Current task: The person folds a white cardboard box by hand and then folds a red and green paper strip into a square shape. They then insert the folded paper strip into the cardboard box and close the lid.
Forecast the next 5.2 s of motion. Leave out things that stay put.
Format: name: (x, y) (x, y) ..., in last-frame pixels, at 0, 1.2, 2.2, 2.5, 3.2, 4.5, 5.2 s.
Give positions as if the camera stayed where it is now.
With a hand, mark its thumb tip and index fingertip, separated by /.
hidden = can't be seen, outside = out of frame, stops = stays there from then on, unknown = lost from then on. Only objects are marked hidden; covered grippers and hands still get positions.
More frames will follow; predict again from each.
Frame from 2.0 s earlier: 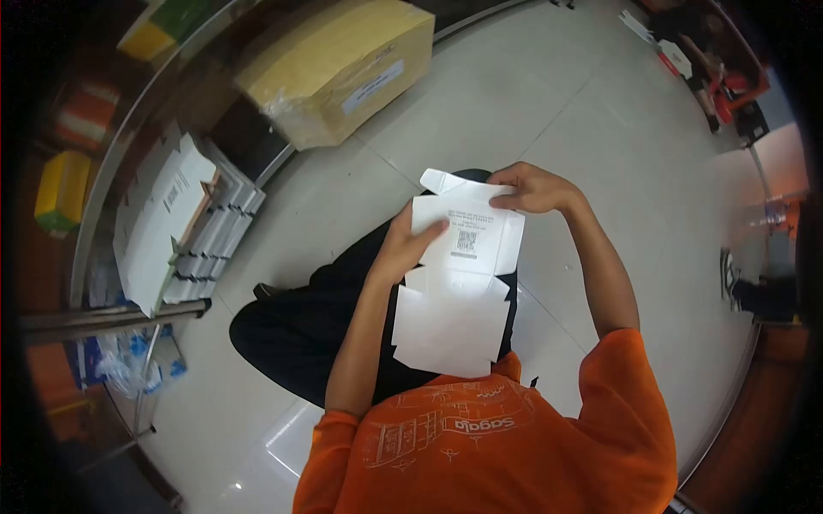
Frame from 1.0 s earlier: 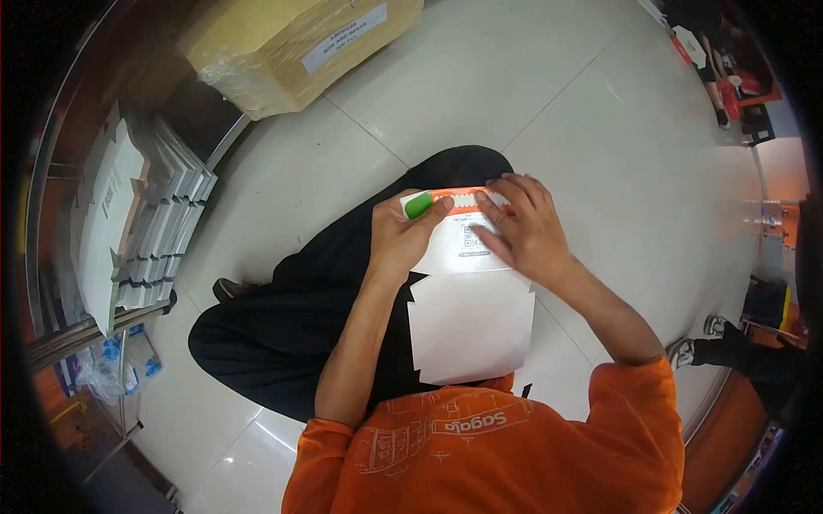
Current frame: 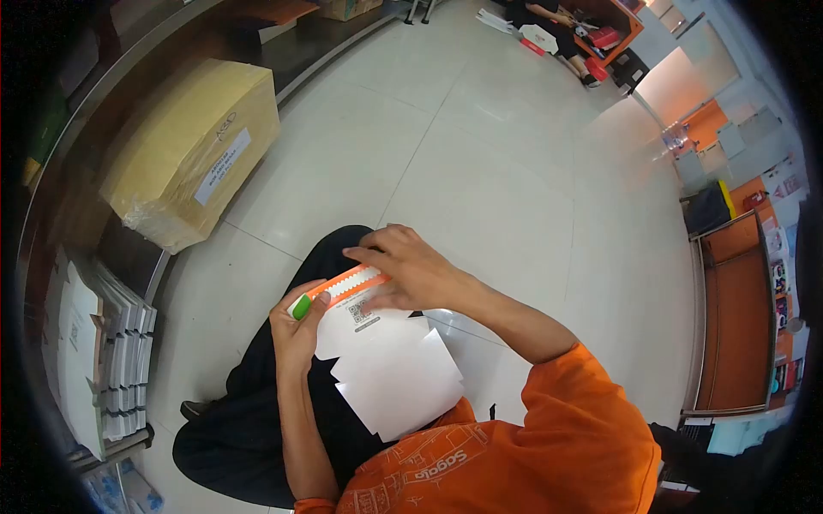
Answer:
white printed cardboard box blanks: (379, 344) (393, 372) (380, 371) (351, 355) (349, 347) (376, 384) (336, 333)
left hand: (329, 292)/(324, 279) (379, 339)/(369, 336) (341, 327)/(356, 340) (343, 383)/(333, 358) (336, 361)/(327, 337) (350, 365)/(344, 358) (269, 371)/(301, 343)
right hand: (364, 273)/(363, 256) (425, 394)/(408, 375) (423, 384)/(399, 376) (379, 295)/(352, 284) (397, 336)/(383, 324) (383, 342)/(383, 334) (386, 360)/(379, 289)

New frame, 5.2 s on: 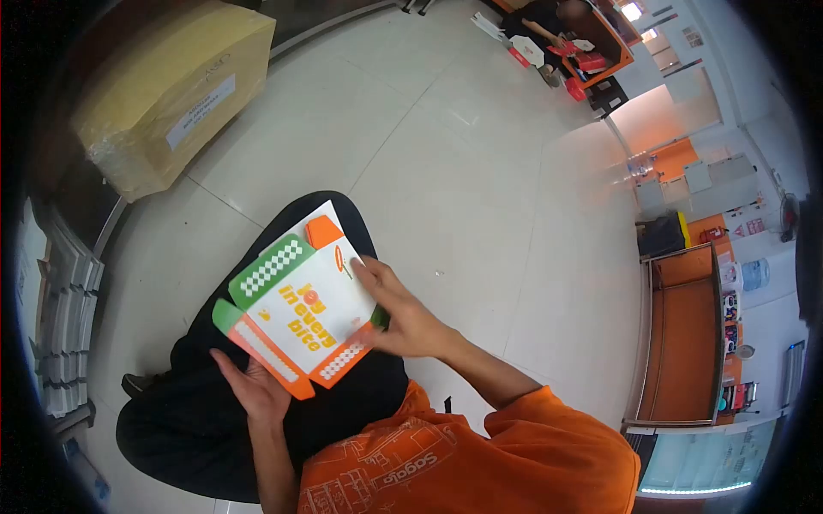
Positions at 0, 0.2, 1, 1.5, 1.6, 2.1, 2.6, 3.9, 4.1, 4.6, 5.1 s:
white printed cardboard box blanks: (304, 303) (295, 309) (374, 272) (391, 280) (388, 280) (353, 288) (316, 303) (333, 287) (343, 274) (349, 309) (358, 313)
left hand: (228, 341)/(263, 313) (226, 343)/(255, 313) (291, 316)/(279, 301) (308, 297)/(281, 284) (298, 300)/(285, 282) (289, 322)/(293, 304) (290, 334)/(286, 309) (262, 377)/(265, 336) (324, 395)/(300, 350) (293, 277)/(281, 258) (311, 288)/(287, 260)
right hand: (355, 337)/(355, 261) (348, 367)/(336, 275) (407, 292)/(392, 275) (406, 312)/(396, 305) (399, 316)/(396, 301) (379, 315)/(377, 316) (347, 321)/(339, 313) (362, 279)/(355, 279) (370, 262)/(365, 266) (379, 286)/(378, 284) (374, 254)/(384, 254)

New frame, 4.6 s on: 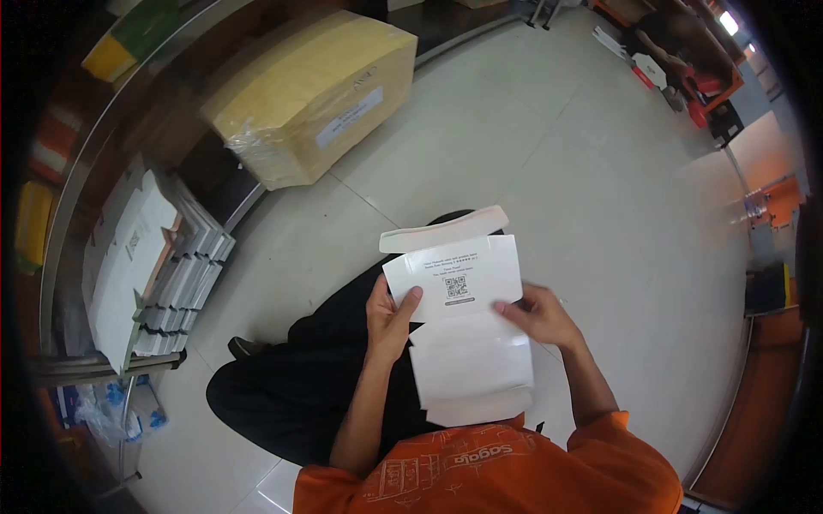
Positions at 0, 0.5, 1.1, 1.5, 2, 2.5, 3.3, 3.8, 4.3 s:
left hand: (419, 284)/(410, 265) (434, 297)/(416, 269) (431, 234)/(420, 219) (429, 235)/(408, 221) (423, 286)/(413, 271) (432, 282)/(420, 254) (453, 285)/(434, 279) (446, 345)/(442, 340) (448, 348)/(443, 340)
right hand: (494, 306)/(494, 303) (495, 276)/(504, 278) (492, 292)/(498, 250) (444, 308)/(480, 257) (493, 270)/(479, 245) (498, 269)/(482, 254) (505, 311)/(523, 287) (504, 323)/(519, 315) (458, 365)/(485, 321)

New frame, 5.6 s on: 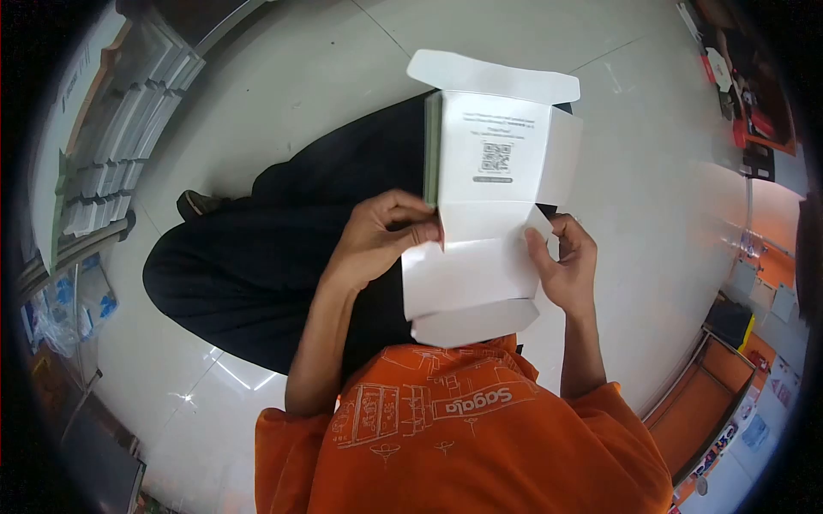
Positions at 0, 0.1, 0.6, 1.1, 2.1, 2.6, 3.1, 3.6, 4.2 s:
left hand: (435, 222)/(438, 204) (450, 234)/(455, 216) (440, 235)/(449, 213) (448, 227)/(439, 194) (453, 249)/(445, 233) (461, 236)/(447, 228) (450, 219)/(449, 226) (448, 224)/(446, 220) (468, 207)/(464, 200)
right hand: (528, 231)/(538, 235) (535, 229)/(543, 233) (533, 239)/(549, 241) (528, 227)/(540, 228) (521, 232)/(526, 217) (522, 233)/(524, 218) (522, 229)/(522, 214) (525, 231)/(529, 219) (540, 226)/(538, 201)

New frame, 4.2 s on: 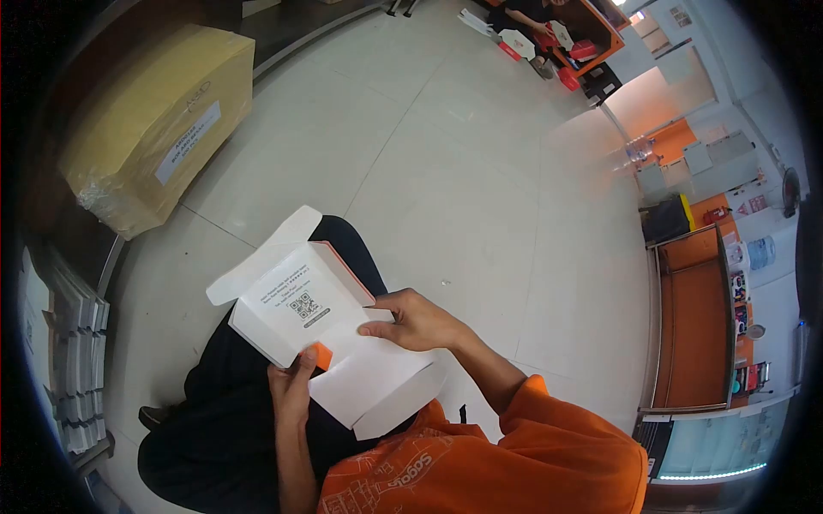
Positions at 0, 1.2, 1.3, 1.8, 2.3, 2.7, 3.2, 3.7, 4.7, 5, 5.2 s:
white printed cardboard box blanks: (334, 334) (301, 326) (301, 326) (306, 323) (296, 323) (295, 321) (296, 323) (306, 354) (312, 349) (305, 343) (298, 340)
left hand: (311, 345)/(312, 339) (305, 356)/(283, 341) (306, 356)/(284, 342) (309, 355)/(285, 337) (304, 354)/(284, 340) (302, 353)/(281, 341) (305, 360)/(284, 344) (319, 387)/(298, 378) (315, 393)/(296, 396) (322, 396)/(285, 386) (293, 401)/(288, 374)
right hand: (361, 331)/(357, 311) (385, 333)/(385, 323) (386, 331)/(384, 313) (401, 334)/(384, 318) (394, 330)/(370, 304) (369, 358)/(348, 339) (350, 373)/(344, 335) (367, 355)/(363, 339) (352, 371)/(355, 363) (347, 379)/(349, 368) (345, 371)/(350, 360)

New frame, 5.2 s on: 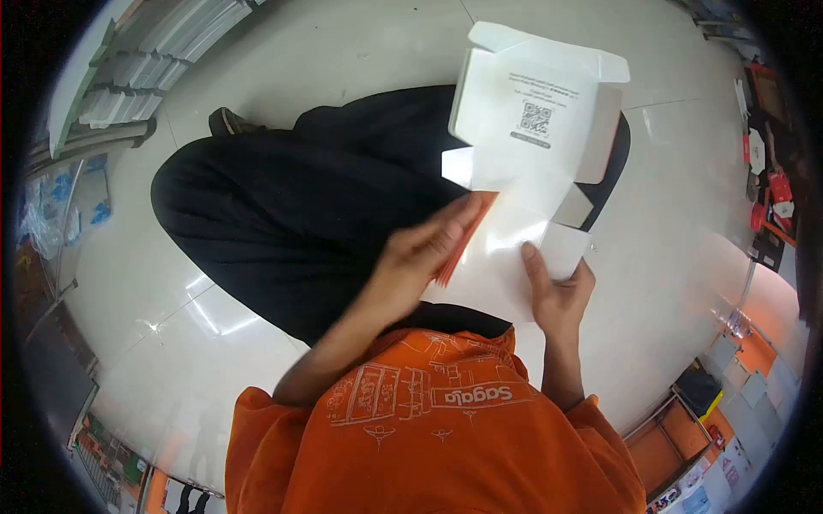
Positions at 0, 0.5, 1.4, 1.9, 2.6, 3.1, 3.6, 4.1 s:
white printed cardboard box blanks: (521, 173) (527, 153) (532, 135) (522, 141) (490, 152) (508, 146) (507, 122) (505, 205)
left hand: (467, 225)/(471, 192) (427, 239)/(462, 208) (439, 232)/(436, 222) (447, 214)/(452, 211) (468, 209)/(469, 214) (511, 207)/(501, 212) (528, 183)/(526, 147) (534, 352)/(547, 315)
right hand: (529, 243)/(535, 236) (538, 221)/(542, 220) (541, 201)/(546, 201) (535, 208)/(539, 203) (520, 213)/(519, 206) (555, 211)/(565, 183) (567, 222)/(639, 171) (632, 214)/(627, 203)

